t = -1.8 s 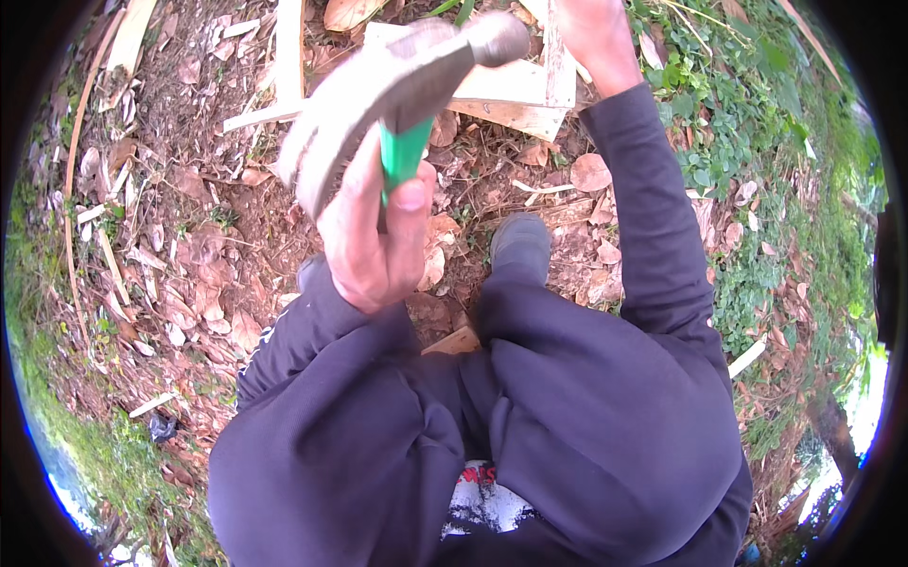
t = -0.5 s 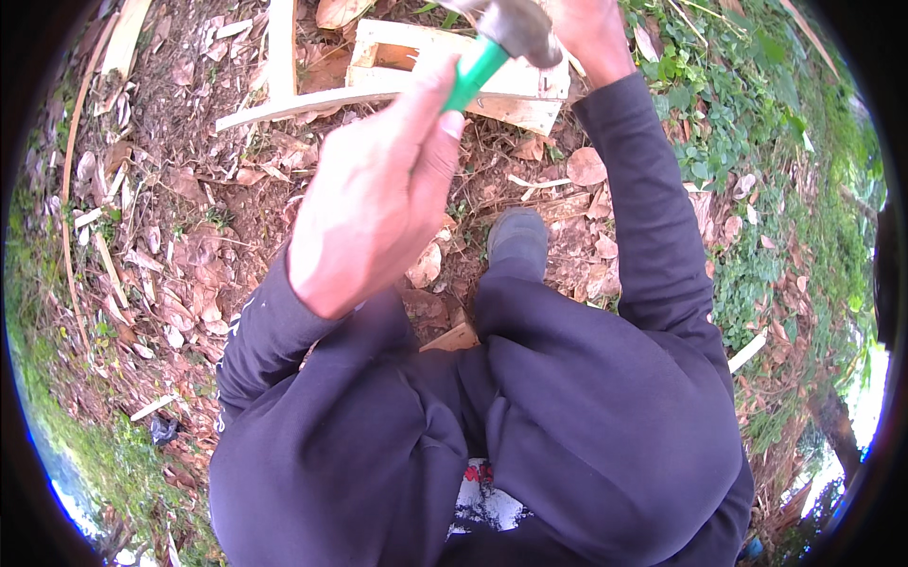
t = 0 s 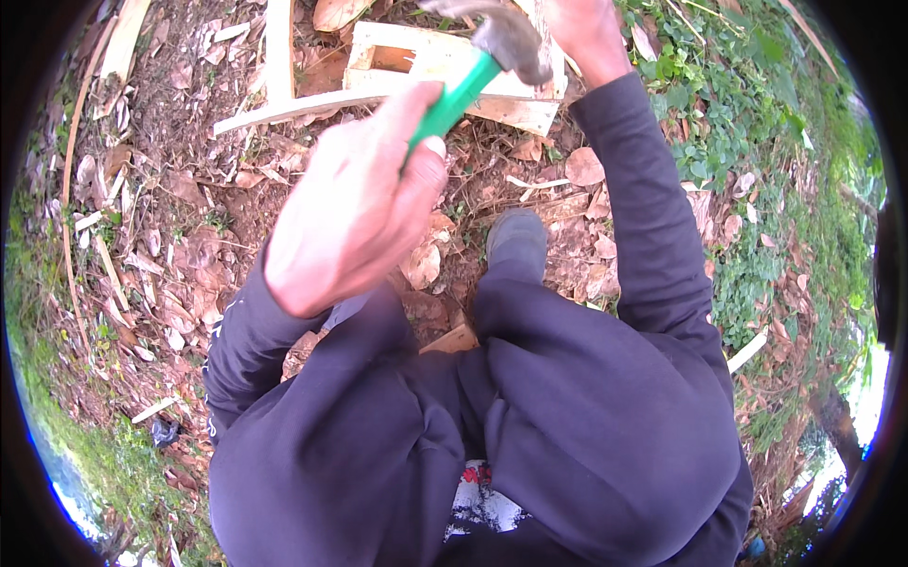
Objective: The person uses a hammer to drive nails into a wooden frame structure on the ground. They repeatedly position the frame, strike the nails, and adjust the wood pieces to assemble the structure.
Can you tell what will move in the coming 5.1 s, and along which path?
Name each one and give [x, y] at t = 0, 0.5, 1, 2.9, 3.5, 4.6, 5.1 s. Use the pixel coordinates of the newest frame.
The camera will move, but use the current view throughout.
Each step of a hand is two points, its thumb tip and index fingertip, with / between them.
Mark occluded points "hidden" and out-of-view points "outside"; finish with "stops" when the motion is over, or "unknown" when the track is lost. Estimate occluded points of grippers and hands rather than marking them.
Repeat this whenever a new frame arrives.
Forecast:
claw hammer with green handle: [468, 85] [432, 41] [404, 62] [416, 26] [405, 30] [441, 51] [446, 45]
left hand: [428, 134]/[432, 78] [417, 110]/[414, 30] [410, 137]/[400, 67] [398, 109]/[391, 28] [398, 117]/[389, 53] [459, 112]/[429, 70] [463, 105]/[437, 66]

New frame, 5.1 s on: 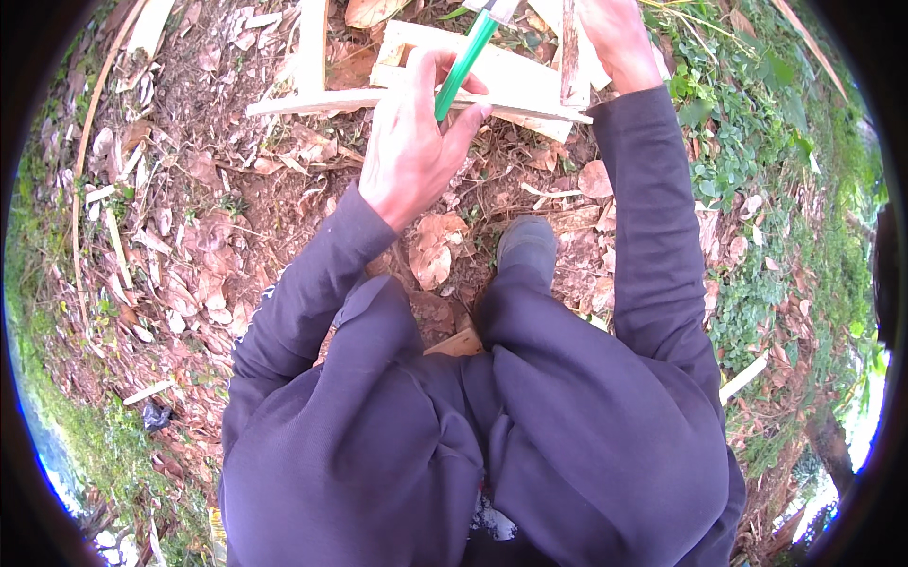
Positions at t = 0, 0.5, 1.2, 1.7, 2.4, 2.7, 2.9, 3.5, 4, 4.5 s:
claw hammer with green handle: [471, 50] [470, 47] [467, 45] [462, 49] [462, 48] [461, 48] [463, 50] [463, 47] [447, 42] [498, 93]
flat wooden plank: [420, 101] [420, 100] [426, 101] [424, 103] [422, 103] [425, 103] [423, 102] [425, 104] [441, 101] [441, 101]
wooden frame with rails and crosspiece: [572, 31] [571, 29] [567, 32] [560, 38] [561, 36] [561, 34] [561, 34] [559, 35] [557, 44] [563, 46]
left hand: [484, 107]/[461, 69] [485, 105]/[460, 63] [482, 101]/[456, 64] [477, 108]/[455, 68] [477, 105]/[454, 67] [477, 106]/[454, 68] [477, 106]/[454, 68] [470, 100]/[454, 70] [427, 90]/[439, 48] [443, 149]/[444, 109]
right hand: outside outside outside outside outside outside [558, 1]/outside outside [551, 0]/outside [566, 6]/outside

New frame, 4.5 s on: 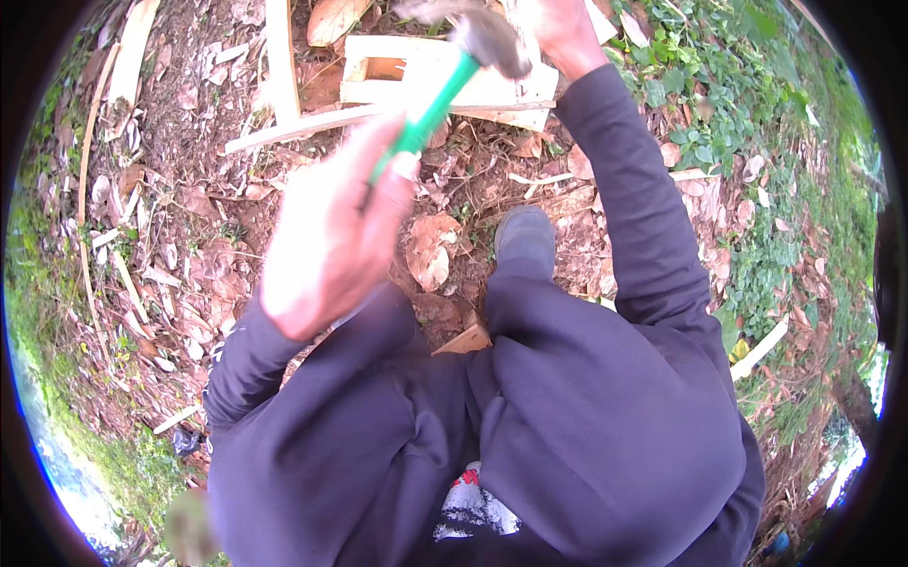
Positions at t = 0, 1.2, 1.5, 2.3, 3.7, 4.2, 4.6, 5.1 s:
claw hammer with green handle: [447, 92] [339, 111] [261, 215] [266, 61] [317, 263] [199, 54] [173, 13] [261, 35]
flat wooden plank: [390, 111] [390, 111] [390, 111] [399, 108] [351, 190] [355, 89] [402, 52] [389, 75]
wooden frame with rails and crosspiece: [525, 28] [510, 35] [513, 16] outside outside outside outside outside
left hand: [399, 159]/[397, 117] [354, 198]/[343, 166] [340, 229]/[300, 211] [353, 104]/[306, 65] [328, 218]/[288, 234] [267, 94]/[231, 95] [261, 58]/[215, 60] [319, 76]/[282, 58]
right hand: outside [511, 24]/[503, 3] [510, 4]/outside outside outside outside outside outside

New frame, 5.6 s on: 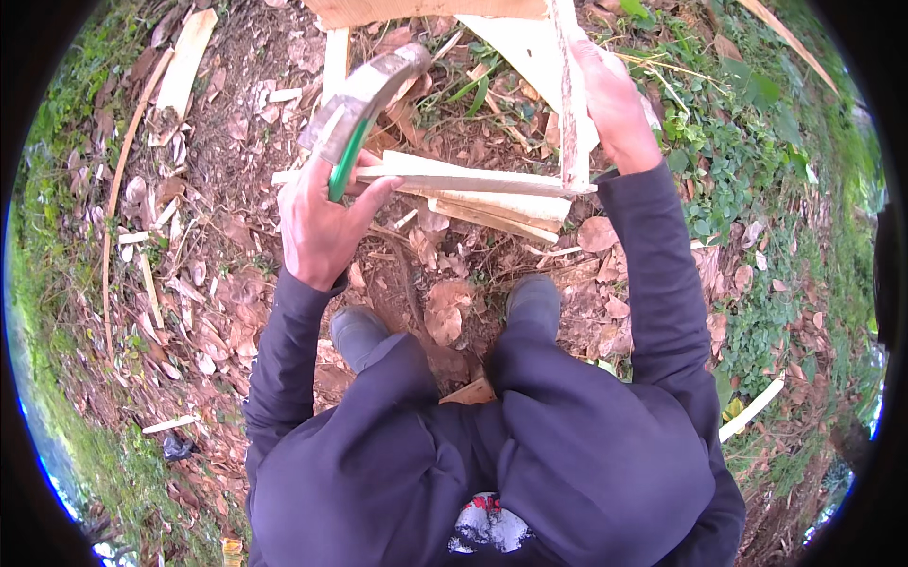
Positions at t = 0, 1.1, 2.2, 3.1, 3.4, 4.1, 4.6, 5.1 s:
claw hammer with green handle: [348, 145] [353, 154] [363, 159] [358, 131] [361, 134] [500, 187] [467, 133] [502, 180]
flat wooden plank: [443, 181] [439, 182] [431, 185] [440, 185] [453, 188] [463, 195] stops
wooden frame with rails and crosspiece: [447, 14] [560, 65] outside [448, 6] [441, 9] [438, 18] stops
left hand: [387, 181]/[366, 162] [386, 181]/[366, 158] [399, 194]/[371, 173] [397, 188]/[375, 174] [383, 182]/[370, 176] [475, 233]/[470, 200] [458, 215]/[451, 178] [470, 231]/[464, 201]
right hand: [575, 35]/[546, 44] [583, 79]/[559, 110] [560, 90]/[540, 118] [578, 85]/[550, 127] [579, 86]/[550, 128] [575, 94]/[556, 105] [584, 90]/[558, 124] [562, 109]/[560, 85]

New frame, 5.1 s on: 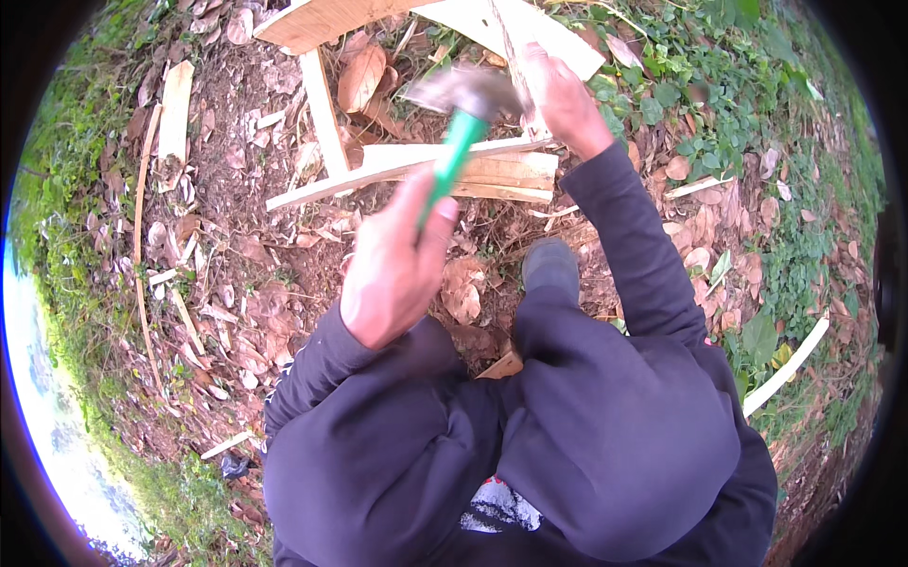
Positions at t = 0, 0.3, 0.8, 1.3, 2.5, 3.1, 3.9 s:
claw hammer with green handle: [457, 145] [391, 113] [466, 152] [431, 116] [350, 144] [318, 183] [335, 229]
left hand: [435, 199]/[428, 174] [410, 185]/[401, 135] [439, 206]/[426, 164] [397, 198]/[387, 150] [434, 208]/[382, 168] [374, 215]/[349, 210] [376, 219]/[358, 222]
right hand: [521, 66]/[516, 44] [523, 49]/[520, 71] [520, 62]/[519, 51] [524, 54]/[518, 71] [559, 66]/[534, 87] [536, 205]/[546, 142] [559, 145]/[569, 128]

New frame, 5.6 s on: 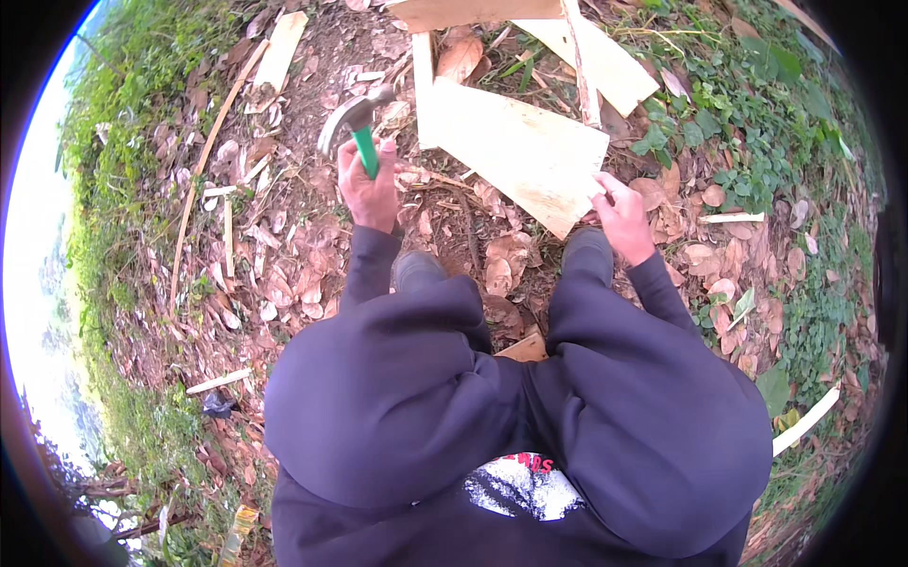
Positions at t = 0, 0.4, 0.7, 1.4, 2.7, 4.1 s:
claw hammer with green handle: [363, 142] [356, 150] [471, 145] [453, 126] [464, 107] [447, 116]
flat wooden plank: [518, 153] [510, 161] [501, 162] [485, 146] [492, 131] [488, 135]
wooden frame with rails and crosspiece: [490, 14] [490, 14] [490, 14] [490, 14] [573, 53] [493, 5]
left hand: [391, 142]/[390, 154] [404, 174]/[385, 154] [479, 171]/[474, 140] [456, 143]/[456, 131] [463, 128]/[456, 114] [451, 139]/[445, 128]
right hand: [596, 196]/[586, 179] [618, 185]/[609, 170] [598, 164]/[591, 152] [586, 77]/[577, 72] [605, 130]/[603, 94] [577, 132]/[582, 101]

